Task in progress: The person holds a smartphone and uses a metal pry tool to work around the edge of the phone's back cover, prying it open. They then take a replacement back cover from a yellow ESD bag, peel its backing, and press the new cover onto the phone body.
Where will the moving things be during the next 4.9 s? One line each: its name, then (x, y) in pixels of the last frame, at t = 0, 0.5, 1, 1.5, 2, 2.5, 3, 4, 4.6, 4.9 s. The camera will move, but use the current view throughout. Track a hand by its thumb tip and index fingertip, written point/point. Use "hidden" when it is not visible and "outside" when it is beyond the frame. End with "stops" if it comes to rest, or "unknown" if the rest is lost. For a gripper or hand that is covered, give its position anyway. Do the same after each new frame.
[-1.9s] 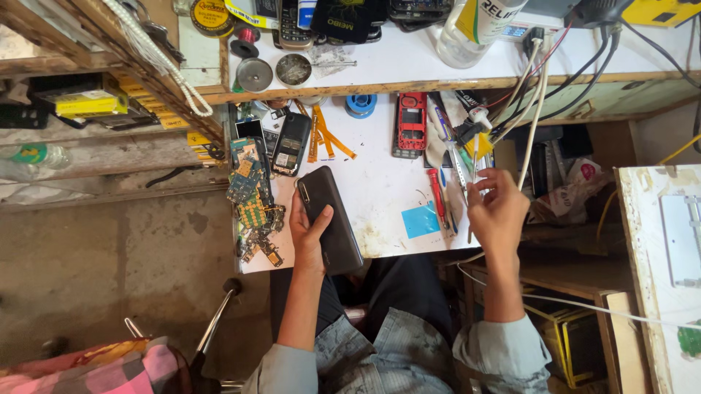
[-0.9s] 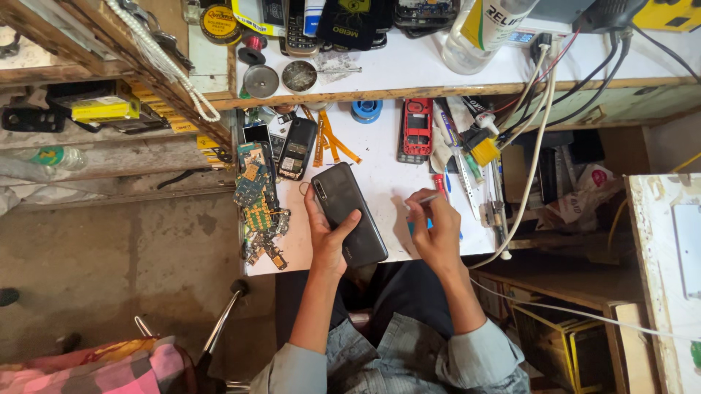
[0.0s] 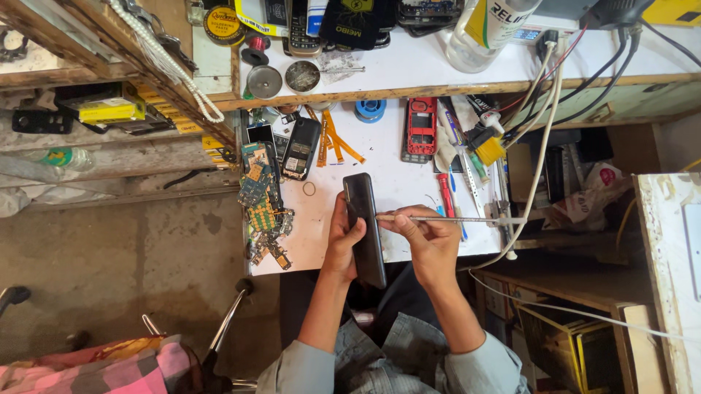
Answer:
black smartphone: (365, 229) (363, 234) (362, 231) (359, 229) (359, 226) (357, 214) (361, 214) stops
metal pry tool: (451, 219) (452, 230) (451, 231) (452, 228) (449, 224) (441, 219) (453, 207) (443, 208) (452, 188) (452, 195)
left hand: (364, 221)/(355, 189) (360, 226)/(358, 189) (359, 222)/(356, 186) (360, 220)/(354, 184) (361, 217)/(352, 184) (366, 209)/(343, 179) (371, 209)/(349, 181) (377, 209)/(350, 187) stops
right hand: (398, 217)/(394, 216) (396, 224)/(392, 220) (395, 223)/(389, 219) (393, 221)/(387, 219) (392, 219)/(386, 216) (398, 210)/(394, 211) (402, 203)/(397, 206) (395, 201)/(392, 204) (396, 198)/(400, 203) (400, 198)/(405, 203)

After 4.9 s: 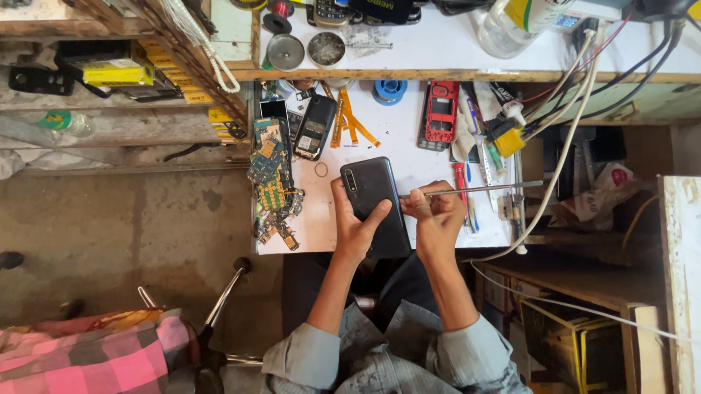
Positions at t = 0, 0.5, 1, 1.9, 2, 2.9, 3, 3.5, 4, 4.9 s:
metal pry tool: (471, 190) (468, 193) (461, 195) (461, 194) (460, 194) (455, 212) (464, 209) (455, 198) (461, 199) (462, 208)
left hand: (388, 202)/(359, 177) (373, 198)/(353, 178) (372, 197)/(354, 176) (373, 200)/(352, 176) (373, 201)/(352, 177) (374, 201)/(354, 179) stops
right hand: (414, 191)/(418, 196) (431, 188)/(416, 194) (415, 195)/(408, 199) (415, 195)/(408, 199) (415, 194)/(409, 199) (443, 210)/(439, 191) (452, 194)/(443, 191) (429, 197)/(428, 196) (416, 198)/(413, 197) (415, 202)/(411, 201)

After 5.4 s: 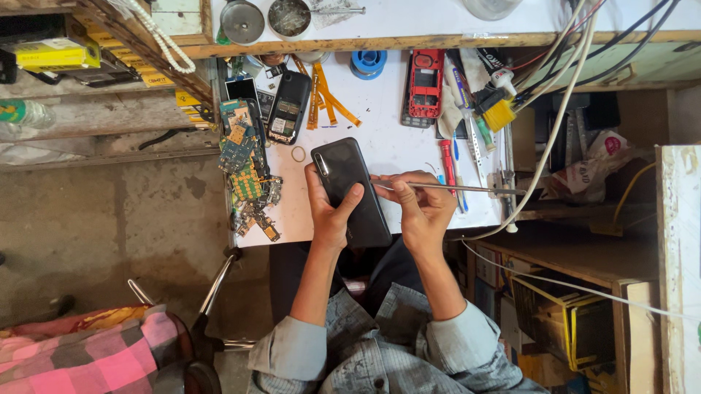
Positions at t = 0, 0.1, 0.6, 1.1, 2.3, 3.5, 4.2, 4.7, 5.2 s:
metal pry tool: (448, 187) (448, 187) (443, 192) (445, 174) (448, 175) (446, 192) (441, 197) stops
left hand: (361, 187)/(334, 163) (360, 187)/(332, 162) (364, 187)/(331, 162) (367, 187)/(333, 167) (369, 183)/(334, 166) (357, 191)/(335, 163) (343, 187)/(337, 165) stops
right hand: (398, 180)/(392, 181) (397, 179)/(391, 180) (391, 175)/(388, 177) (390, 171)/(390, 178) (392, 170)/(392, 178) (404, 186)/(386, 186) (395, 195)/(379, 197) stops

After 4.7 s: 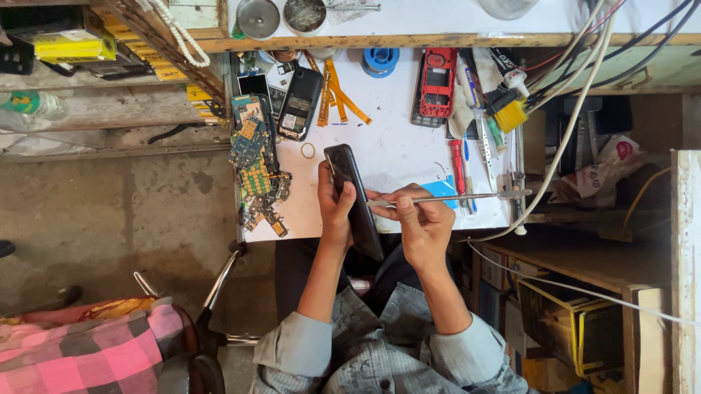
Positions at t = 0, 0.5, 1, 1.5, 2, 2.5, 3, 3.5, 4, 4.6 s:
left hand: (351, 184)/(344, 162) (352, 183)/(343, 160) (356, 182)/(346, 160) (357, 186)/(347, 163) (364, 192)/(351, 165) (366, 192)/(350, 168) (370, 191)/(352, 166) (375, 189)/(352, 167) (378, 186)/(356, 169) (380, 183)/(355, 166)
right hand: (403, 196)/(389, 199) (400, 195)/(388, 198) (408, 192)/(394, 191) (410, 183)/(393, 183) (405, 180)/(392, 177) (402, 182)/(389, 180) (404, 184)/(391, 182) (405, 181)/(394, 179) (401, 170)/(397, 175) (406, 179)/(402, 187)

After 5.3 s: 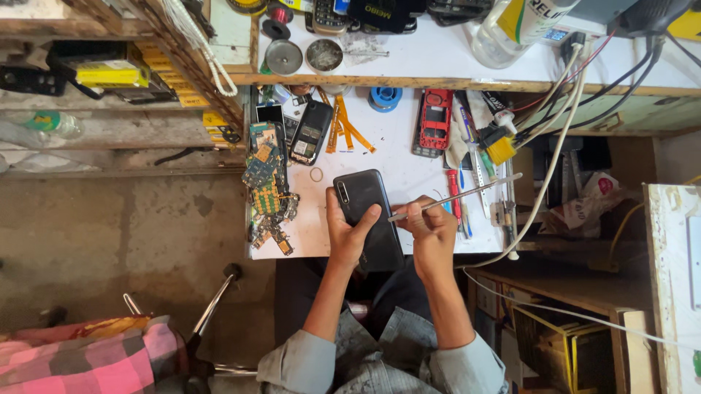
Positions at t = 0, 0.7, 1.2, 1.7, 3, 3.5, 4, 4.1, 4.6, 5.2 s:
black smartphone: (368, 220) (378, 209) (379, 200) (391, 197) (367, 203) stops
metal pry tool: (456, 197) (454, 202) (468, 202) (447, 212) (449, 193) (468, 197) (463, 206) (463, 209) (458, 218) (456, 225)
left hand: (378, 207)/(356, 189) (379, 210)/(353, 188) (358, 204)/(350, 185) (354, 210)/(336, 180) (368, 199)/(367, 198) (368, 201)/(364, 199) (372, 203)/(365, 197) (371, 203)/(365, 197) (370, 200)/(366, 194) (371, 201)/(366, 190)
right hand: (411, 204)/(402, 212) (457, 210)/(455, 196) (452, 198)/(451, 202) (439, 207)/(442, 190) (431, 193)/(425, 194) (429, 201)/(426, 199) (411, 204)/(416, 203) (412, 205)/(416, 205) (407, 210)/(406, 207) (403, 210)/(403, 210)

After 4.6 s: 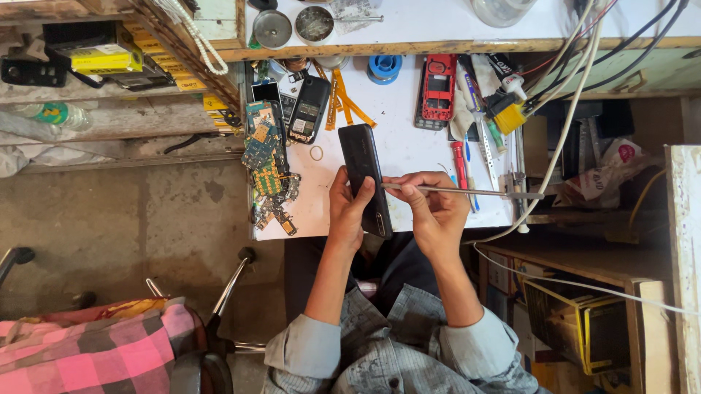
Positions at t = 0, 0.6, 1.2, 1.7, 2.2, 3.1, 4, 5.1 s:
metal pry tool: (462, 190) (460, 198) (461, 187) (463, 188) (444, 181) (463, 180) (449, 183) (460, 156)
left hand: (371, 178)/(367, 171) (372, 178)/(367, 168) (378, 185)/(365, 165) stops
right hand: (408, 186)/(408, 182) (403, 185)/(404, 186) (409, 176)/(409, 182) (409, 180)/(412, 187) (392, 170)/(394, 174) (413, 170)/(419, 173) (406, 172)/(400, 176) (406, 165)/(417, 166)

